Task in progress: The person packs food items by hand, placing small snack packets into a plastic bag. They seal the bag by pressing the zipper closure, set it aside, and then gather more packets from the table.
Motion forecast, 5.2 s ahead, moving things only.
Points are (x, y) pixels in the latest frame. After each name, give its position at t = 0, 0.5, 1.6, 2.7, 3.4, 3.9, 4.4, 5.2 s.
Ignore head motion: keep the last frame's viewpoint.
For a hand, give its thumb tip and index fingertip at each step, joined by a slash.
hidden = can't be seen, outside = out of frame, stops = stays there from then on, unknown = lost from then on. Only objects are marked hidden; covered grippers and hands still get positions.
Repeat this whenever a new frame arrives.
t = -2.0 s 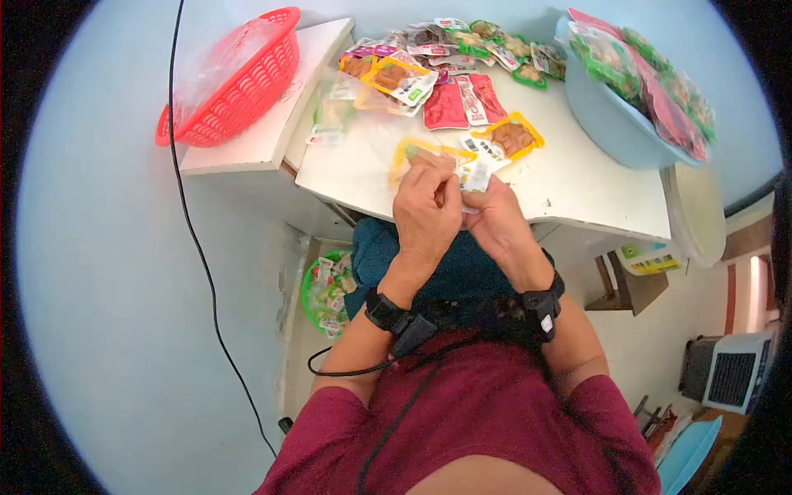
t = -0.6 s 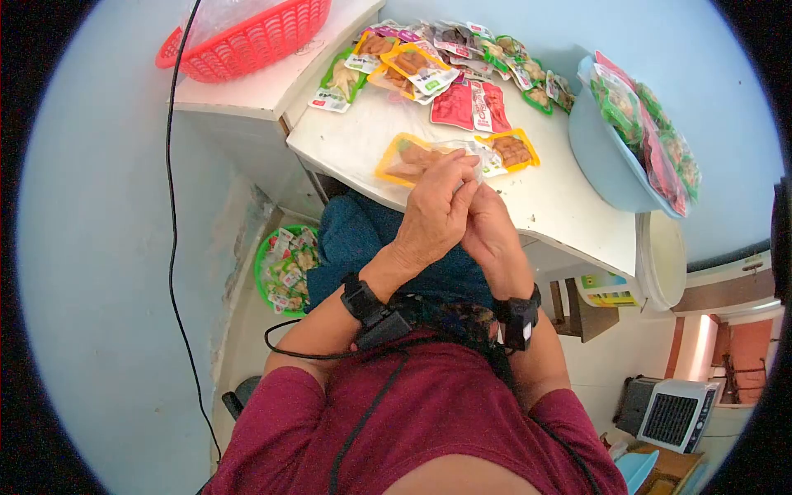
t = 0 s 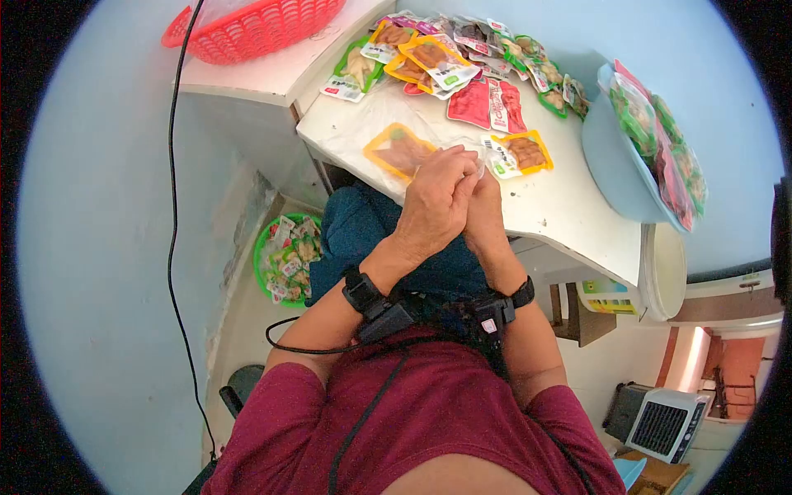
clear zip-top plastic bag: (406, 146) (410, 140) (388, 135) (411, 137) (413, 139) (408, 140) (396, 136) (398, 135)
yellow and white snack packet: (408, 156) (393, 149) (378, 144) (367, 144) stops
yellow and white snack packet: (517, 155) (517, 155) (517, 155) (520, 152) (555, 172) (530, 190) (505, 175) (400, 143)
left hand: (474, 177)/(471, 172) (476, 151)/(476, 147) (448, 140)/(447, 132) (447, 141)/(446, 134) (449, 142)/(448, 136) (451, 142)/(449, 137) (454, 141)/(451, 133) (461, 143)/(459, 138)
right hand: (454, 166)/(450, 162) (442, 158)/(442, 155) (427, 156)/(424, 158) (486, 177)/(508, 160) (580, 181)/(577, 184) (558, 201)/(563, 190) (533, 189)/(533, 172) (444, 141)/(433, 137)

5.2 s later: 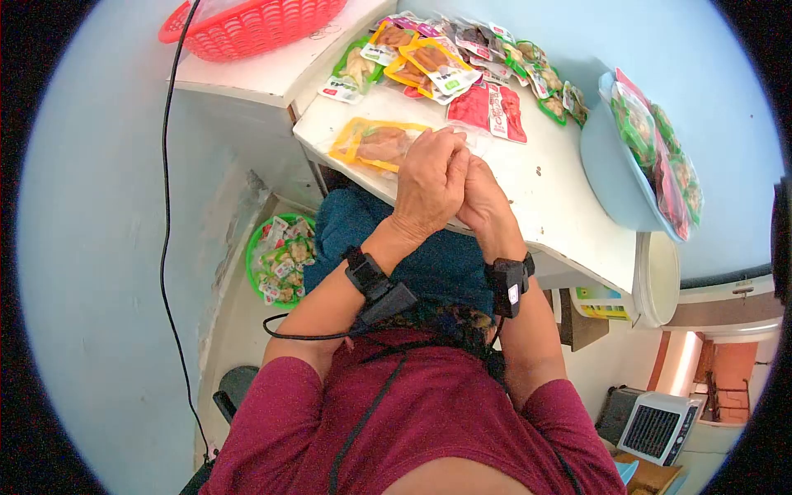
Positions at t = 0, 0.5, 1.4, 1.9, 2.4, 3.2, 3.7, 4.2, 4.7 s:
clear zip-top plastic bag: (398, 141) (399, 141) (398, 144) (400, 146) (404, 149) (406, 145) (424, 149) (415, 145) (407, 146)
yellow and white snack packet: (398, 147) (382, 150) (376, 153) stops
yellow and white snack packet: (439, 66) (439, 66) (439, 66) (494, 80) (538, 189) (491, 170) (439, 146) (414, 132) (412, 124)
left hand: (463, 150)/(460, 145) (455, 149)/(457, 140) (450, 155)/(449, 148) (452, 156)/(449, 151) (459, 154)/(458, 147) (472, 160)/(471, 154) (490, 181)/(489, 175) (478, 174)/(475, 168) (431, 165)/(429, 141)
right hand: (444, 147)/(433, 143) (433, 165)/(431, 172) (470, 70)/(476, 91) (527, 80)/(526, 82) (580, 190)/(572, 184) (529, 170)/(517, 163) (490, 154)/(478, 150) (460, 141)/(456, 136) (445, 140)/(446, 138)

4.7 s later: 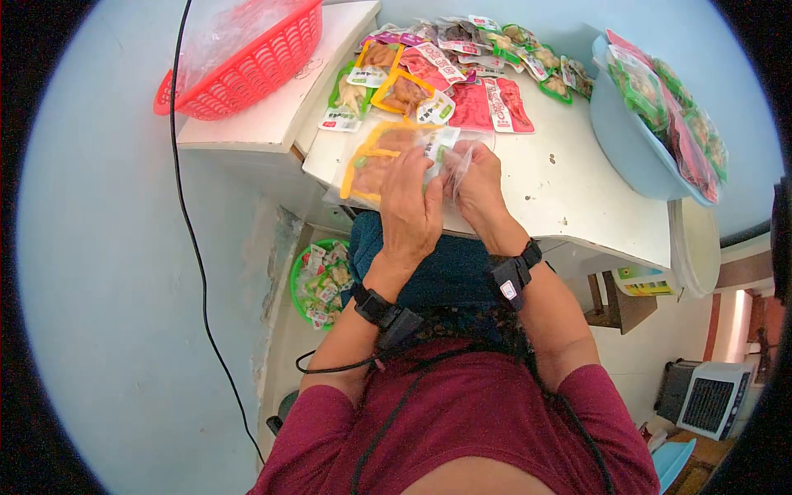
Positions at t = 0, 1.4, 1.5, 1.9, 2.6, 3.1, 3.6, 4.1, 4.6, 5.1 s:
yellow and white snack packet: (415, 98) (413, 105) (420, 102) (500, 107) (541, 241) (521, 245) (533, 218) (514, 202) (464, 173) (413, 146)
left hand: (434, 180)/(427, 157) (427, 188)/(420, 181) (427, 187)/(421, 179) (444, 190)/(437, 178) (523, 254)/(521, 234) (517, 230)/(515, 210) (482, 200)/(467, 172) (465, 189)/(463, 180) (472, 180)/(477, 161) (471, 189)/(475, 170)
right hand: (445, 150)/(447, 148) (442, 107)/(453, 115) (448, 97)/(454, 108) (530, 96)/(523, 104) (598, 242)/(580, 206) (549, 235)/(535, 207) (553, 218)/(547, 205) (541, 202)/(530, 185) (498, 172)/(483, 156) (450, 148)/(437, 141)

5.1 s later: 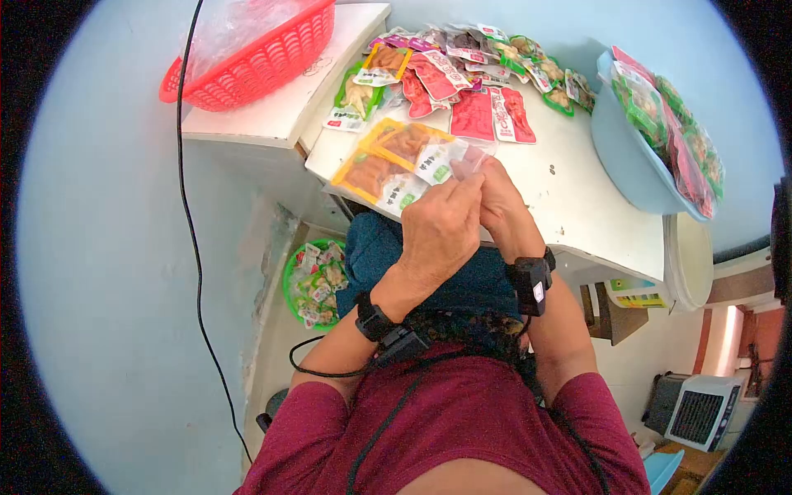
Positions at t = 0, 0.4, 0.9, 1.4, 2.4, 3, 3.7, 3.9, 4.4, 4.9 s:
clear zip-top plastic bag: (415, 168) (412, 165) (412, 166) (418, 172) (429, 169) (543, 154) (549, 148) (552, 148) (579, 164) (582, 173)
yellow and white snack packet: (418, 150) (410, 147) (401, 145) (406, 145) (423, 147) hidden hidden hidden hidden hidden
left hand: (475, 194)/(479, 176) (478, 196)/(483, 173) (480, 206)/(491, 180) (470, 235)/(481, 210) (447, 218)/(454, 191) (459, 73)/(478, 73) (479, 92)/(484, 85) (494, 91)/(493, 82) (606, 132)/(592, 114) (605, 131)/(590, 122)
right hand: (455, 153)/(442, 146) (450, 156)/(446, 154) (442, 150)/(444, 153) (458, 164)/(459, 158) (511, 152)/(507, 144) (642, 108)/(635, 112) (643, 129)/(634, 126) (643, 128)/(634, 125) (645, 140)/(636, 139) (635, 144)/(629, 141)

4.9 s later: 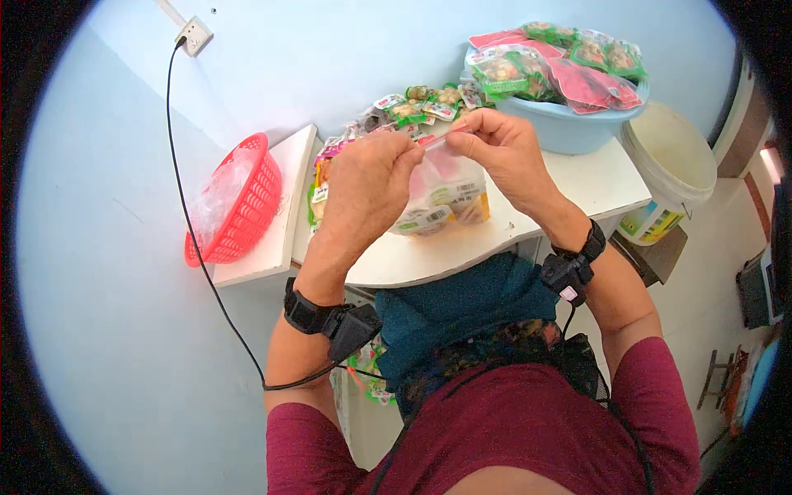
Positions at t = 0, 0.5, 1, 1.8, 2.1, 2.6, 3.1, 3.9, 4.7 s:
clear zip-top plastic bag: (441, 186) (438, 186) (436, 188) (443, 197) (443, 204) (436, 217) (429, 237) (494, 14) (516, 36)
left hand: (416, 153)/(407, 154) (418, 155)/(411, 149) (414, 162)/(407, 154) (407, 181)/(400, 176) (405, 188)/(399, 192) (427, 196)/(427, 208) (423, 209)/(427, 207) (376, 201)/(404, 212) (377, 201)/(405, 213)
right hand: (452, 136)/(449, 137) (452, 133)/(451, 134) (440, 148)/(438, 148) (446, 159)/(442, 155) (457, 230)/(446, 206) (469, 248)/(456, 219) (463, 233)/(448, 207) outside/(509, 1) (532, 38)/(546, 40)

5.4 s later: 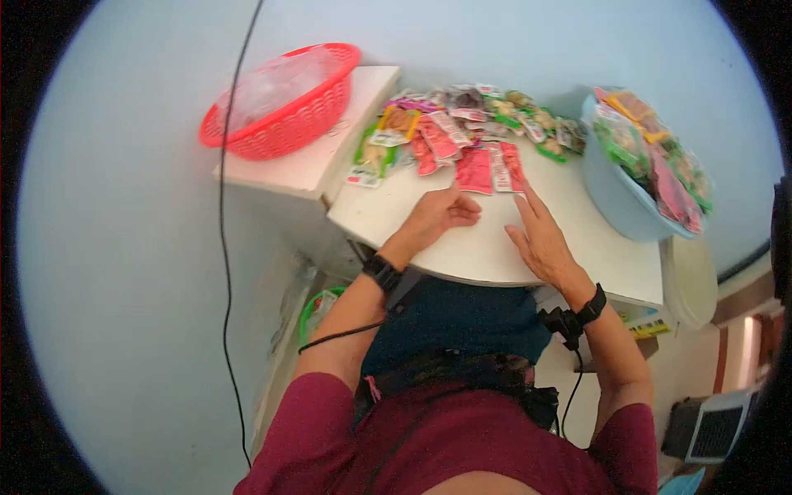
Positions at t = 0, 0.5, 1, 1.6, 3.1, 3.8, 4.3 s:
clear zip-top plastic bag: hidden (286, 79) (300, 73) (399, 86) (498, 227) (435, 205) (423, 208)
left hand: (453, 180)/(472, 204) (375, 103)/(369, 102) (273, 78)/(263, 77) (363, 78)/(372, 84) (438, 224)/(441, 228) (375, 191)/(364, 176) (483, 234)/(468, 225)
right hand: (510, 230)/(518, 197) (513, 236)/(521, 214) (516, 238)/(523, 216) (530, 231)/(534, 211) (553, 233)/(544, 243) (482, 215)/(480, 225) (477, 209)/(477, 223)

